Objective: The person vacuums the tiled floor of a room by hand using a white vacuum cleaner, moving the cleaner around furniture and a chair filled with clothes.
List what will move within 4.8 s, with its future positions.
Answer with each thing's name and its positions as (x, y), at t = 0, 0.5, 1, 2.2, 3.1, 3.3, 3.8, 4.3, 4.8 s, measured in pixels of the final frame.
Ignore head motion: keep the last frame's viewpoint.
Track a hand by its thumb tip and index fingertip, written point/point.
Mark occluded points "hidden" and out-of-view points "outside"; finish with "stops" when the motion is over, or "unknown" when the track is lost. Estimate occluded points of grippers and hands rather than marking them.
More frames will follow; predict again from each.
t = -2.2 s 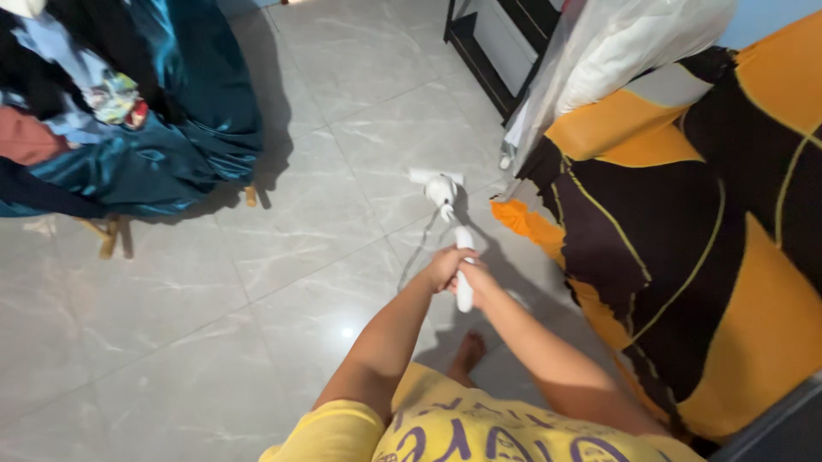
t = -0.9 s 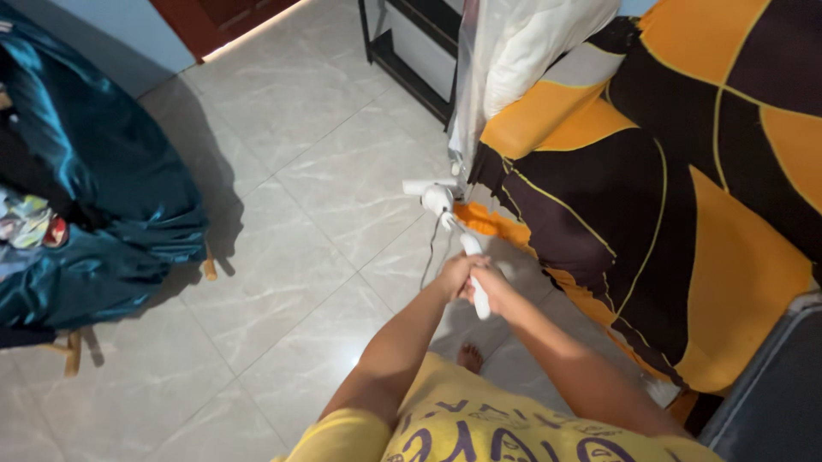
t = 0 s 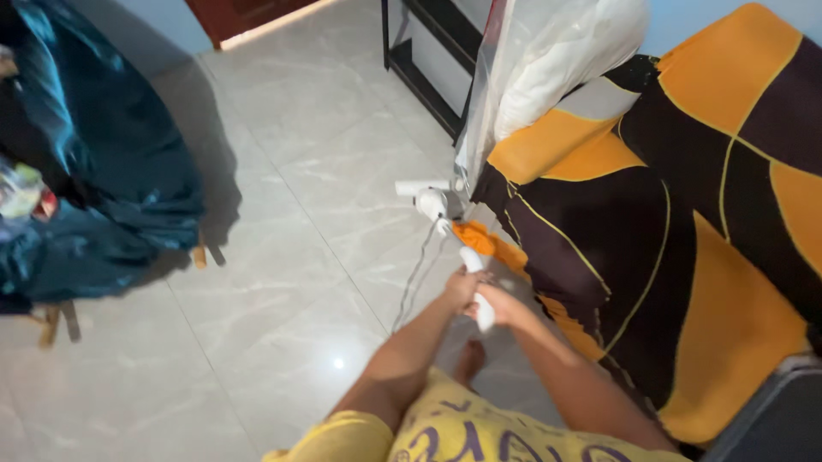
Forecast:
white corded stick vacuum cleaner: (446, 228) (465, 247) (462, 281) (366, 402) outside outside outside outside outside
left hand: (489, 271)/(481, 263) (510, 277)/(503, 271) (521, 315)/(531, 333) (437, 387)/(447, 388) (404, 459)/(412, 461) outside outside outside outside
right hand: (466, 284)/(465, 288) (496, 290)/(502, 301) (507, 335)/(521, 341) (446, 424)/(454, 426) outside outside outside outside outside

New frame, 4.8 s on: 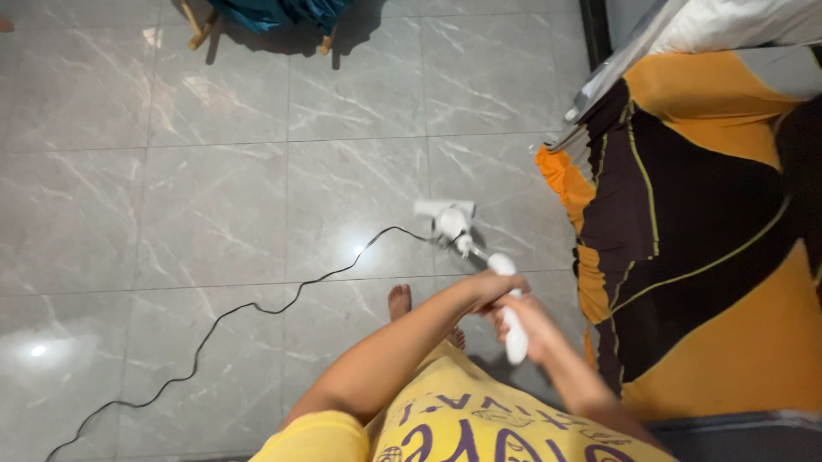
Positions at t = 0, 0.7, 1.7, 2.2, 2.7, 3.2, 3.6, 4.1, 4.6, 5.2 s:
white corded stick vacuum cleaner: (467, 248) (472, 190) (511, 86) (546, 64) (544, 8) outside outside outside outside outside
left hand: (526, 287)/(518, 295) (503, 242)/(499, 258) (538, 116)/(537, 133) (583, 85)/(582, 102) (574, 34)/(573, 57) outside/(552, 16) outside/(575, 2) outside outside outside
right hand: (494, 299)/(494, 306) (483, 254)/(485, 246) (514, 133)/(510, 142) (564, 102)/(560, 108) (556, 59)/(551, 61) (537, 12)/(533, 14) (551, 9)/(548, 13) outside outside outside

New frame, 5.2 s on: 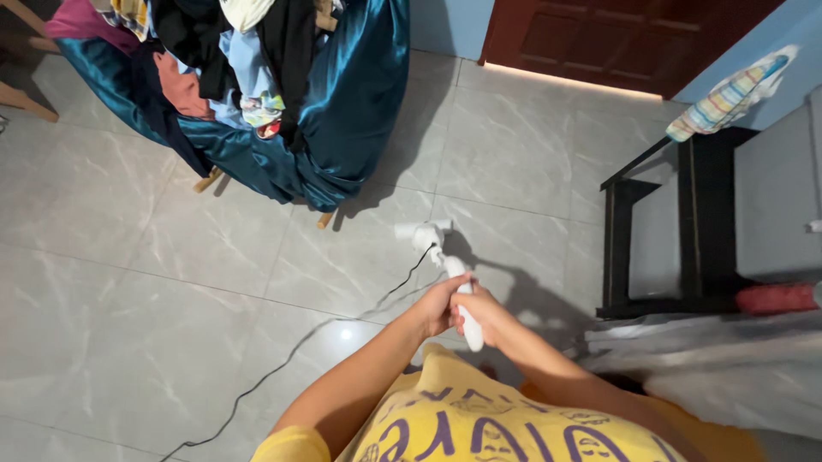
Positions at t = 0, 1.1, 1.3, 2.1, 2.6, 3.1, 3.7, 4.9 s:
white corded stick vacuum cleaner: (438, 255) (400, 214) (393, 245) (360, 258) (343, 241) (411, 283) (426, 388) (464, 450)
left hand: (468, 277)/(471, 294) (418, 246)/(417, 260) (430, 273)/(435, 289) (392, 294)/(394, 304) (340, 295)/(343, 303) (392, 332)/(389, 335) (422, 453)/(417, 449) outside
right hand: (454, 303)/(457, 288) (402, 261)/(401, 268) (419, 293)/(426, 304) (371, 312)/(372, 317) (333, 302)/(334, 302) (372, 325)/(374, 323) (391, 430)/(395, 427) outside

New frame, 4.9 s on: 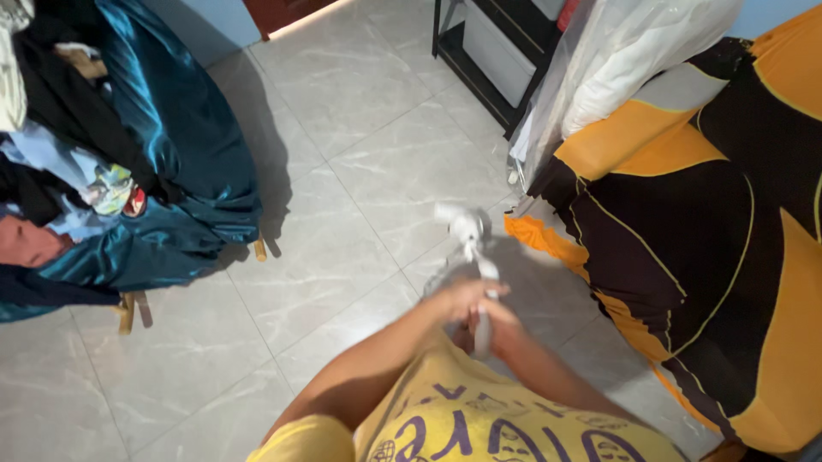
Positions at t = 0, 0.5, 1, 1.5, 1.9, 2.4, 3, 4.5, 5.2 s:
white corded stick vacuum cleaner: (474, 252) (495, 212) (536, 189) (541, 166) (524, 99) (515, 100) (532, 74) (495, 7) (535, 56)
left hand: (503, 286)/(506, 292) (520, 258)/(516, 263) (587, 216)/(577, 218) (594, 189)/(592, 213) (568, 128)/(566, 142) (567, 102)/(571, 124) (583, 67)/(585, 81) (538, 7)/(542, 25) (589, 56)/(593, 70)
right hand: (471, 298)/(469, 301) (492, 269)/(491, 274) (553, 240)/(549, 244) (571, 216)/(573, 222) (549, 148)/(553, 157) (559, 128)/(567, 130) (565, 106)/(576, 106) (522, 45)/(526, 48) (569, 101)/(577, 101)

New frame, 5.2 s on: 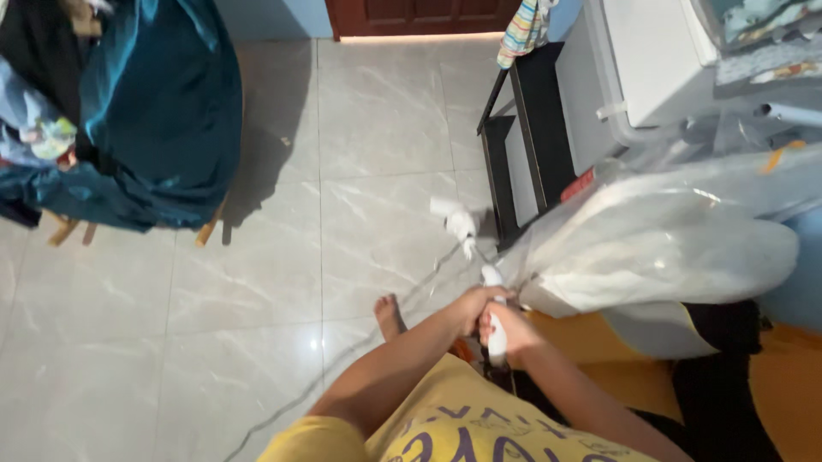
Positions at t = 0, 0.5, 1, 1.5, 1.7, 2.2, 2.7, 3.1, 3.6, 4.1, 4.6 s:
white corded stick vacuum cleaner: (471, 250) (433, 322) (385, 330) (344, 339) (338, 326) (333, 300) (342, 301) (322, 229) (290, 211) (267, 188) (268, 136)
left hand: (508, 291)/(507, 304) (484, 349)/(485, 362) (419, 367)/(418, 379) (389, 385)/(394, 393) (374, 352)/(380, 363) (367, 323)/(379, 334) (383, 316)/(391, 333) (360, 260)/(366, 270) (330, 237)/(338, 252) (299, 207)/(309, 222) (294, 162)/(302, 178)
right hand: (483, 308)/(489, 315) (464, 365)/(471, 372) (402, 382)/(408, 394) (382, 393)/(386, 401) (361, 370)/(361, 373) (358, 353)/(357, 340) (377, 349)/(377, 344) (351, 284)/(350, 288) (318, 263)/(321, 262) (292, 234)/(293, 232) (284, 186)/(285, 187)

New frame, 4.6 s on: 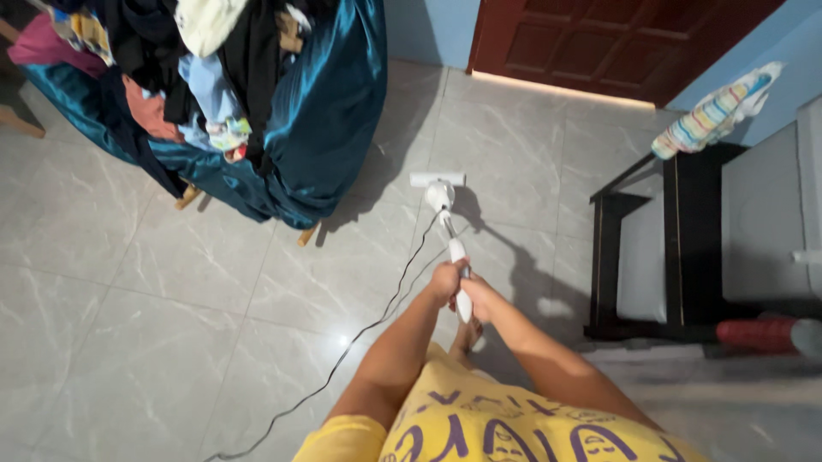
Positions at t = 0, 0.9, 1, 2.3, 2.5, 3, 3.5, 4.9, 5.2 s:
white corded stick vacuum cleaner: (447, 223) (458, 203) (461, 220) (386, 147) (392, 154) (377, 160) (376, 232) (313, 360) (310, 314)
left hand: (468, 257)/(470, 273) (487, 234)/(489, 249) (494, 239)/(500, 258) (417, 179)/(419, 193) (430, 191)/(429, 205) (410, 200)/(410, 214) (434, 260)/(437, 274) (343, 420)/(344, 426) (325, 382)/(334, 381)
right hand: (452, 278)/(450, 277) (478, 255)/(477, 260) (487, 264)/(491, 272) (405, 199)/(405, 205) (408, 206)/(410, 215) (393, 216)/(397, 223) (415, 280)/(420, 285) (322, 432)/(323, 441) (310, 389)/(317, 382)

